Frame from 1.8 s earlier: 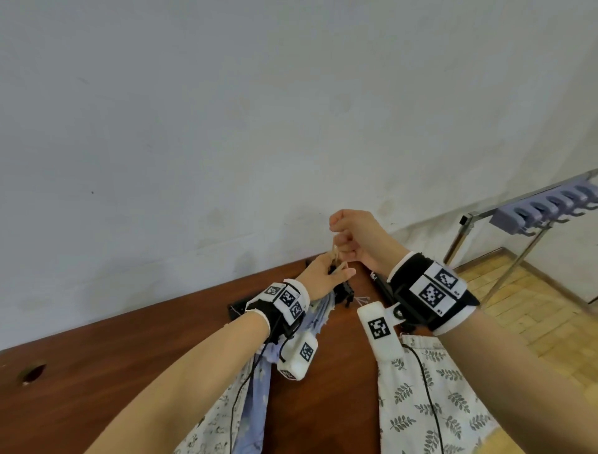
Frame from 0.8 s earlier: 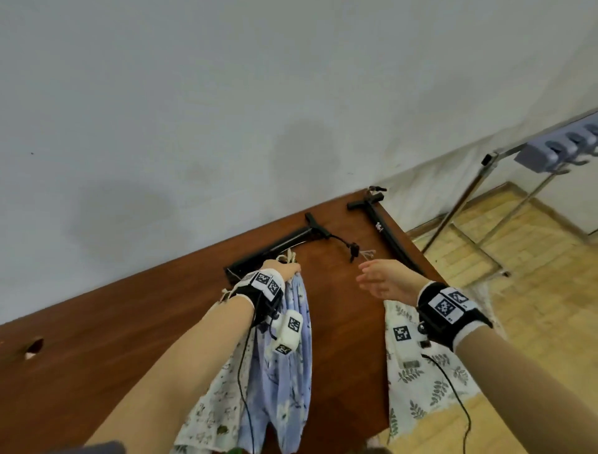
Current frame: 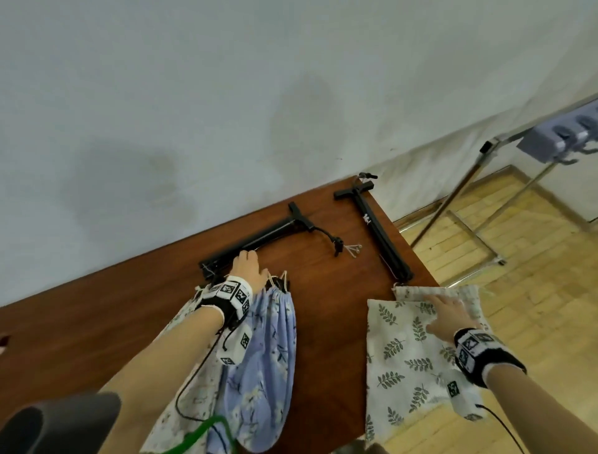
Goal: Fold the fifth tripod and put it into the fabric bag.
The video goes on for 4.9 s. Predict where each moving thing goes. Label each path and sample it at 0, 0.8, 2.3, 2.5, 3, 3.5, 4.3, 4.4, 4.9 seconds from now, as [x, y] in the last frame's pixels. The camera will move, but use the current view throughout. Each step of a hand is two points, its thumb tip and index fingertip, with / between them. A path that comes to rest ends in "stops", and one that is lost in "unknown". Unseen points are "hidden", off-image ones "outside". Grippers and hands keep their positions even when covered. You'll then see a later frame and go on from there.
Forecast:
leaf-print drawstring bag: [411, 360] [446, 442] [302, 290] [297, 332] outside outside outside outside outside
black pump-like tripod with white logo: [377, 232] [377, 232] [361, 188] [354, 201] [374, 224] [382, 255] [408, 237] [405, 236] [381, 241]
left hand: [266, 268]/[255, 258] [358, 334]/[348, 318] [301, 184]/[324, 143] [274, 179]/[309, 123] [373, 235]/[367, 217] [366, 208]/[376, 221] [285, 292]/[276, 293] [286, 286]/[283, 275] [304, 308]/[349, 325]
right hand: [429, 326]/[425, 295] [373, 292]/[401, 312] [383, 227]/[381, 210] [398, 246]/[386, 229] [357, 258]/[367, 207] [364, 269]/[348, 251] [382, 226]/[387, 214] [383, 224]/[388, 217] [362, 267]/[346, 242]

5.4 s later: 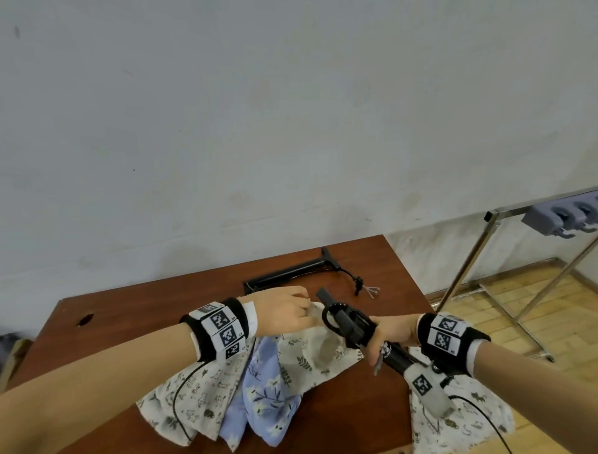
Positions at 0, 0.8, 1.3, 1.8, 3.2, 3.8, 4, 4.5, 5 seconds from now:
leaf-print drawstring bag: [316, 354] [334, 292] [362, 260] [350, 328] [337, 351] [336, 347] [342, 340] [345, 342] [354, 337]
black pump-like tripod with white logo: [378, 346] [394, 356] [383, 327] [396, 294] [358, 311] [341, 294] [338, 289] [350, 290] [348, 280]
left hand: [286, 312]/[305, 319] [322, 327]/[329, 331] [324, 308]/[342, 316] [331, 284]/[345, 285] [317, 302]/[334, 299] [357, 309]/[346, 294] [352, 297]/[342, 286] [364, 296]/[344, 292] [359, 297]/[340, 293]
right hand: [363, 363]/[355, 357] [352, 330]/[354, 327] [372, 280]/[362, 283] [379, 273]/[365, 278] [359, 304]/[346, 307] [352, 300]/[344, 299] [384, 311]/[375, 311] [371, 338]/[372, 342] [425, 322]/[430, 314]

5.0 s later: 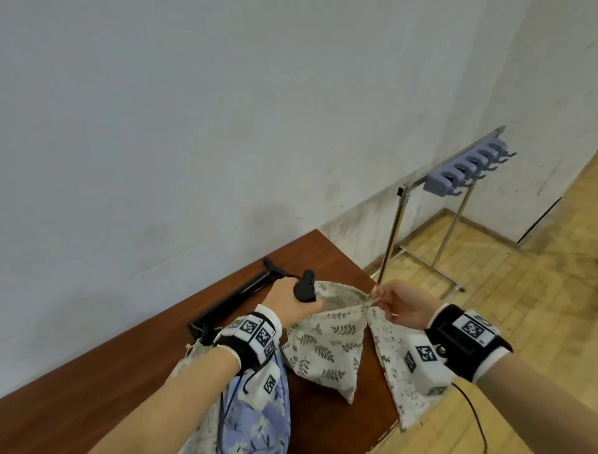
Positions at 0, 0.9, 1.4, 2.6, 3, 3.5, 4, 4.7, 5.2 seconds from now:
leaf-print drawstring bag: [327, 344] [313, 352] [312, 349] [296, 335] [314, 326] [323, 324] [316, 323] [317, 328] [310, 339]
black pump-like tripod with white logo: [306, 288] [319, 297] [319, 303] [304, 298] [330, 282] [351, 287] [329, 275] [347, 284] [339, 291]
left hand: [320, 301]/[301, 304] [291, 290]/[284, 301] [301, 301]/[291, 301] [283, 267]/[279, 276] [330, 297]/[329, 253] [323, 285]/[334, 253] [324, 262]/[329, 271] [333, 282]/[336, 281] [326, 301]/[326, 299]
right hand: [384, 305]/[387, 296] [307, 281]/[308, 268] [309, 290]/[309, 269] [290, 289]/[286, 280] [332, 254]/[333, 266] [341, 264]/[345, 261] [314, 275]/[321, 277] [322, 251]/[333, 271] [327, 238]/[331, 265]

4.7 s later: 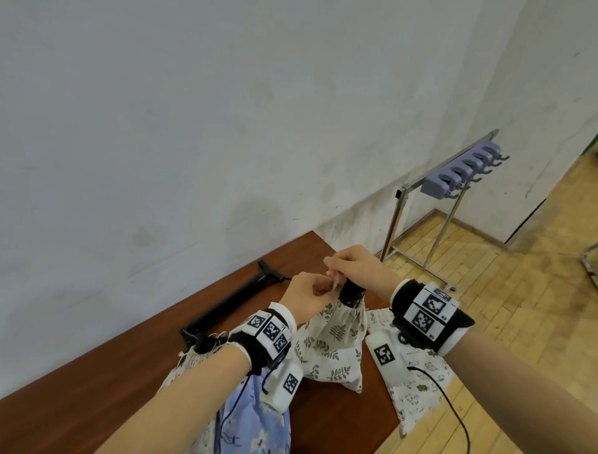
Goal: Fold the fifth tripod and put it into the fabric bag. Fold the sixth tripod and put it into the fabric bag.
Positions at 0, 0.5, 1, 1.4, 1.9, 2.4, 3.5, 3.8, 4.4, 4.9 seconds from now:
leaf-print drawstring bag: [332, 348] [325, 360] [363, 362] [380, 384] [342, 395] [319, 379] [313, 354] stops
black pump-like tripod with white logo: [351, 293] [343, 300] [344, 282] [336, 273] [304, 295] [288, 309] [286, 308] [286, 308] hidden hidden
black pump-like tripod with hose: [231, 304] [231, 304] [231, 304] [231, 304] [231, 304] [231, 304] [245, 225] [261, 148] [369, 205] [368, 245]
cream animal-print drawstring bag: [411, 379] [411, 379] [411, 379] [411, 379] [411, 379] [411, 379] [367, 310] [348, 280] [411, 253] [509, 239]
left hand: [337, 290]/[339, 289] [329, 309]/[329, 308] [365, 317]/[361, 291] [364, 308]/[353, 301] [334, 309]/[298, 312] [301, 319]/[273, 319] [239, 304]/[236, 290] [264, 270]/[262, 256] [294, 267]/[299, 252] [333, 241]/[326, 235]
right hand: [326, 259]/[338, 280] [332, 246]/[337, 274] [332, 213]/[337, 232] [377, 229]/[366, 235] [422, 276]/[423, 281] [380, 289]/[384, 294] [359, 277]/[362, 282] [326, 261]/[330, 274] [333, 215]/[325, 218] [332, 196]/[321, 203]

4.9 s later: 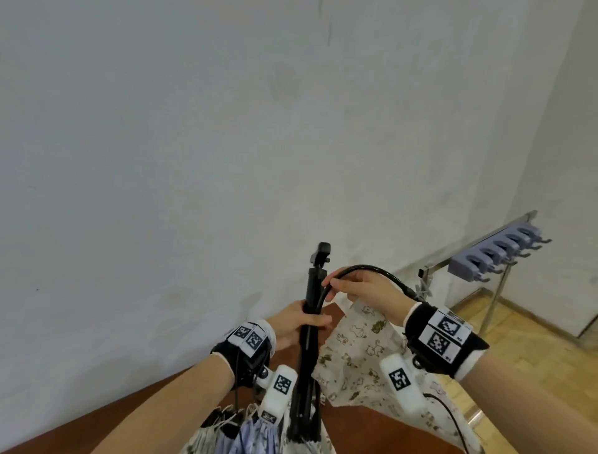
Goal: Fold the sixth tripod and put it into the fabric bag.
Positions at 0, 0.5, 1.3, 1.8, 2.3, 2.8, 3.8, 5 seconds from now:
black pump-like tripod with hose: [310, 342] [316, 338] [319, 356] [321, 367] [327, 380] [309, 374] [325, 362] [334, 338]
cream animal-print drawstring bag: [366, 360] [381, 333] [391, 340] [393, 357] [386, 367] [373, 381] [376, 422] [361, 394]
left hand: [333, 321]/[328, 315] [352, 337]/[350, 326] [346, 353]/[356, 340] [352, 362]/[353, 361] [361, 318]/[366, 326] [357, 316]/[355, 323] [360, 312]/[363, 299] [346, 271]/[344, 273]
right hand: [331, 278]/[322, 284] [349, 264]/[346, 260] [353, 266]/[354, 266] [343, 285]/[354, 303] [338, 307]/[368, 320] [337, 301]/[344, 312] [351, 290]/[350, 336] [318, 310]/[339, 276]

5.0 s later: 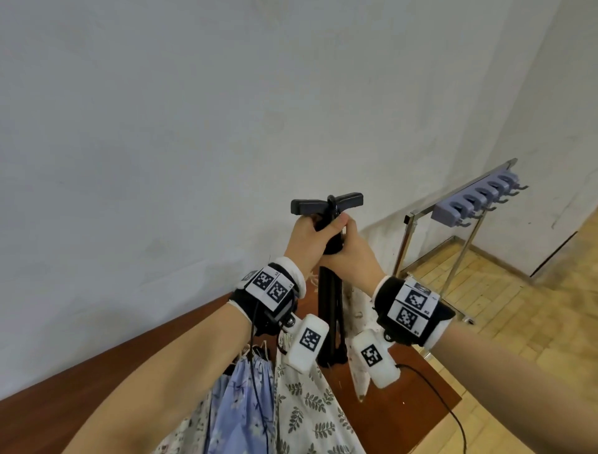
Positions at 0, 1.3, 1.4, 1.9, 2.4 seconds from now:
black pump-like tripod with hose: [329, 279] [354, 307] [357, 312] [395, 311] [374, 359]
cream animal-print drawstring bag: [358, 328] [340, 322] [342, 317] [344, 338] [328, 308]
left hand: [343, 213]/[340, 216] [327, 323]/[326, 332] [328, 328]/[328, 326] [325, 277]/[330, 283] [331, 282]/[338, 282]
right hand: [313, 253]/[334, 220] [355, 282]/[355, 264] [358, 284]/[358, 267] [382, 300]/[377, 286] [349, 347]/[338, 334]

